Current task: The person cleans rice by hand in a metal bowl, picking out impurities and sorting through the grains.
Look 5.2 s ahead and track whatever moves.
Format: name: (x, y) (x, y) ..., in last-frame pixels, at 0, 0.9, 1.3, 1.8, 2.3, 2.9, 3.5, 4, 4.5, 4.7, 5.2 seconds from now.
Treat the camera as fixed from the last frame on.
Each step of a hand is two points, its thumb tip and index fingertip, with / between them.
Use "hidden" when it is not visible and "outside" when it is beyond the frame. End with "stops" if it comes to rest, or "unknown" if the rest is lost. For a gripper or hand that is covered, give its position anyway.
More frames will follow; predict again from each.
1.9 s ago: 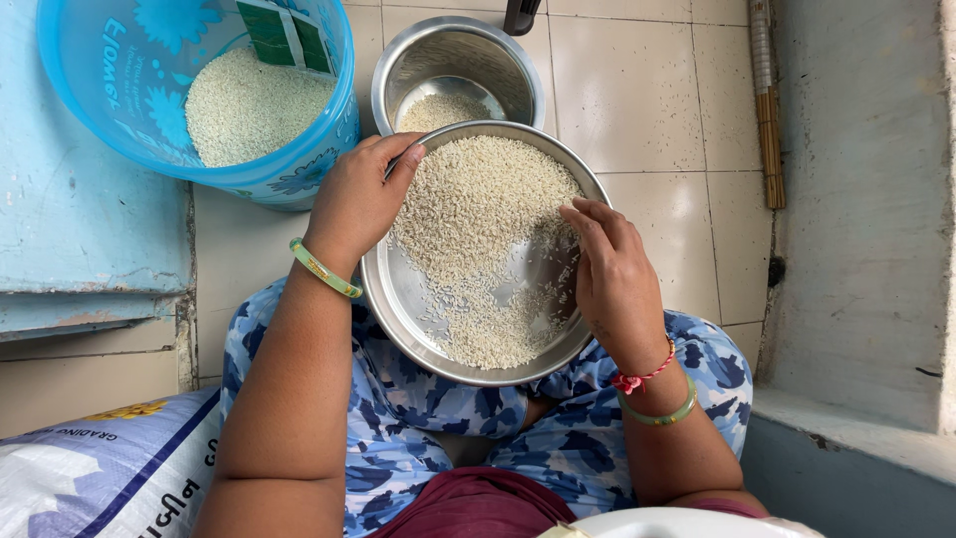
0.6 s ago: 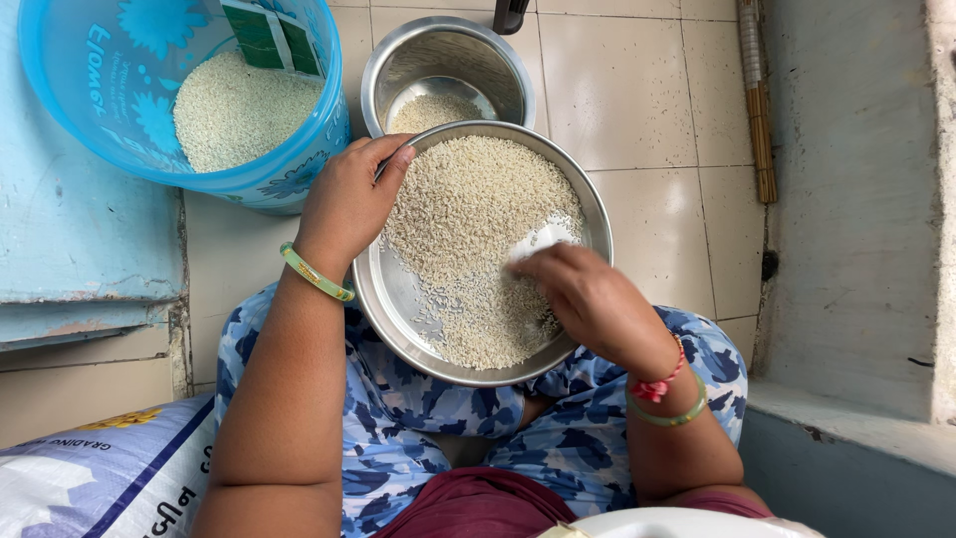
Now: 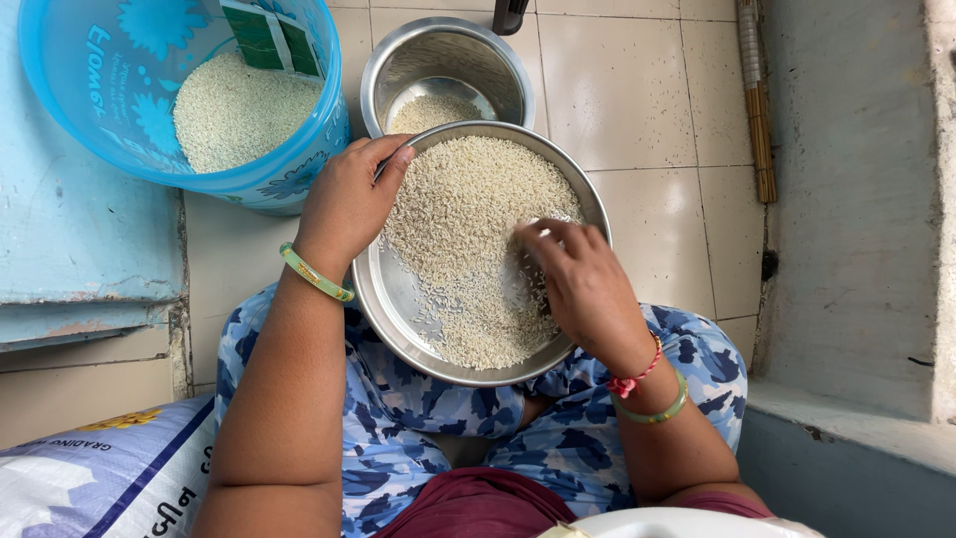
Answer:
right hand: (549, 266)/(517, 236) (551, 263)/(528, 244) (524, 304)/(487, 284) (531, 327)/(482, 330) (543, 274)/(505, 245) (555, 250)/(534, 209) (574, 235)/(555, 208) (578, 239)/(561, 199) (596, 233)/(573, 212) (563, 249)/(558, 239) (565, 257)/(544, 239)

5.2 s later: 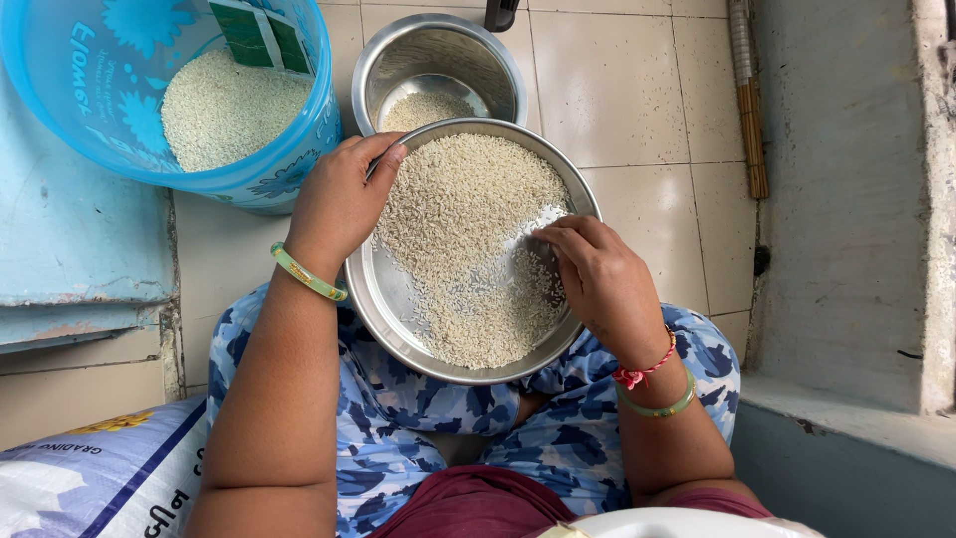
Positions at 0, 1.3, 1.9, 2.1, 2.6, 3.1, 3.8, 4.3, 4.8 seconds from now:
left hand: (403, 149)/(403, 136) (405, 150)/(403, 137) (412, 161)/(409, 137) stops
right hand: (559, 254)/(538, 236) (537, 263)/(505, 235) (477, 337)/(421, 301) (522, 275)/(475, 235) (532, 263)/(496, 222) (555, 250)/(528, 245) (512, 321)/(471, 320) (538, 261)/(498, 229) (543, 264)/(504, 235)

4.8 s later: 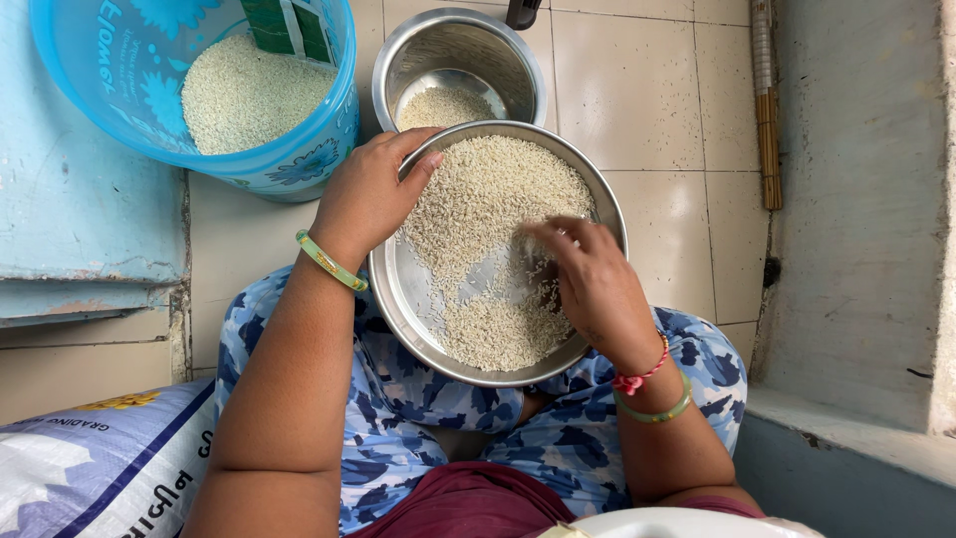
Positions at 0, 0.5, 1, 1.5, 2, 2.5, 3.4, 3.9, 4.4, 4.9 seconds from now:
right hand: (565, 263)/(528, 231) (572, 242)/(557, 235) (491, 327)/(464, 291) (540, 262)/(525, 216) (575, 250)/(549, 238) (562, 252)/(548, 236) (523, 315)/(485, 307) (570, 248)/(550, 216) (580, 241)/(562, 221) (583, 249)/(568, 213)

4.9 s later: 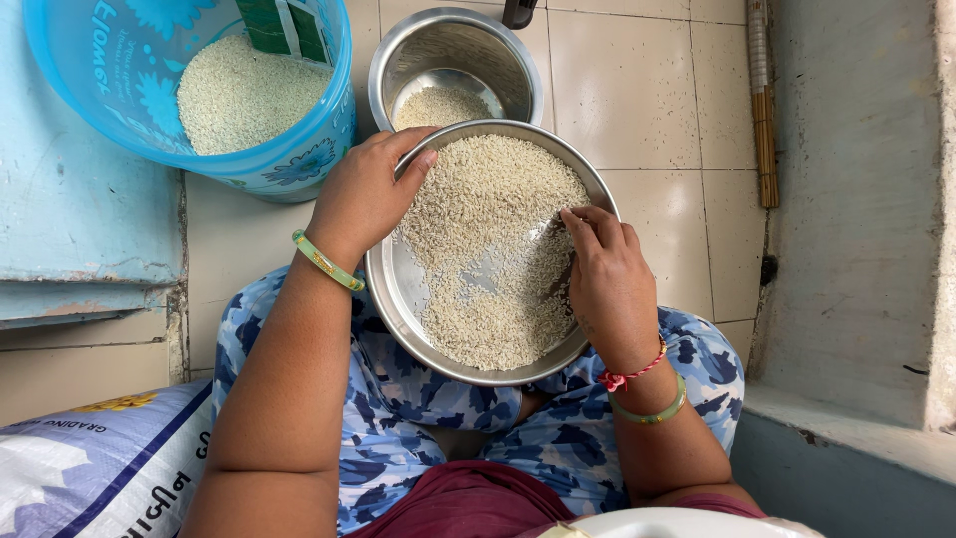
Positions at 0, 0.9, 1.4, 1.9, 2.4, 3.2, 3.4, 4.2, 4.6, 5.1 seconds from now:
right hand: (581, 249)/(565, 212) (551, 274)/(521, 265) (563, 248)/(538, 206) (570, 232)/(559, 211) (570, 233)/(558, 210) (573, 260)/(538, 220) (520, 306)/(479, 287) (558, 268)/(519, 241) (579, 237)/(556, 213) (545, 299)/(506, 282)

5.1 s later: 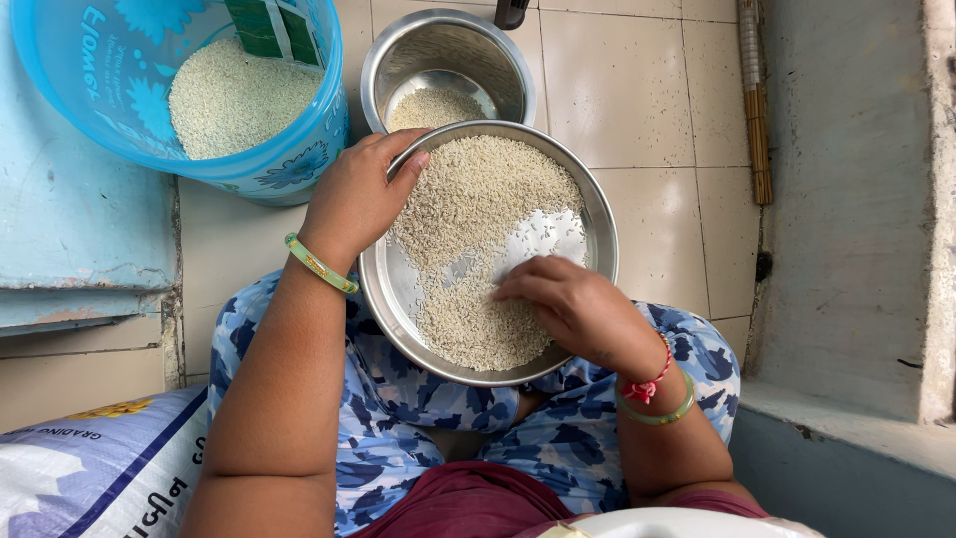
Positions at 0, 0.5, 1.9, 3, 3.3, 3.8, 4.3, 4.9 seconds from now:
right hand: (538, 301)/(499, 285) (444, 332)/(427, 277) (552, 264)/(520, 242) (544, 287)/(518, 281) (539, 277)/(500, 243) (575, 244)/(551, 204) (564, 248)/(531, 229) (560, 256)/(527, 222)

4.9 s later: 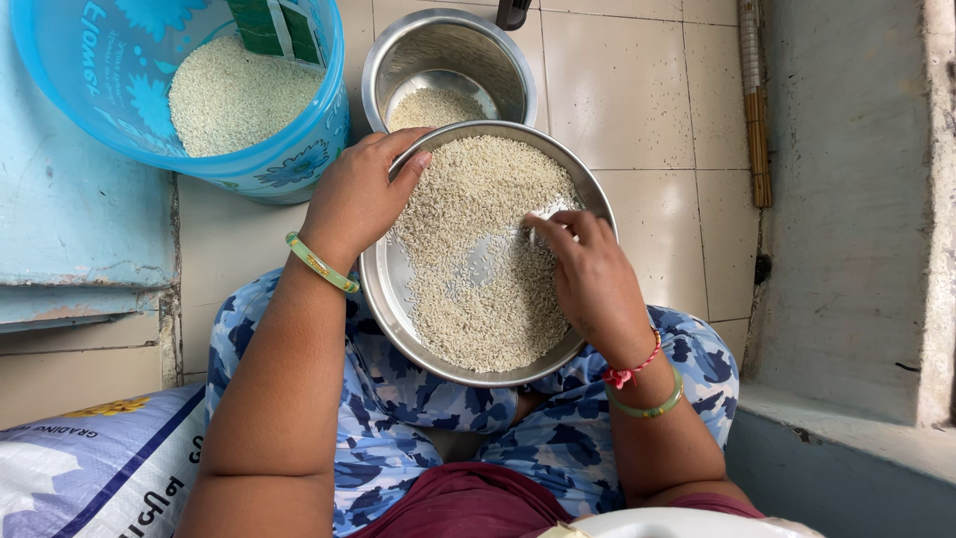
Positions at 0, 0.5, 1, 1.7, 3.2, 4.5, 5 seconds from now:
left hand: (427, 156)/(429, 131) (428, 157)/(430, 132) (429, 157)/(429, 132) (429, 144)/(438, 131) (433, 149)/(440, 129) (439, 152)/(448, 137) (439, 152)/(446, 136)
right hand: (563, 254)/(529, 219) (576, 242)/(548, 223) (558, 265)/(524, 251) (569, 237)/(538, 225) (532, 248)/(514, 204) (586, 225)/(560, 203) (537, 291)/(493, 269)

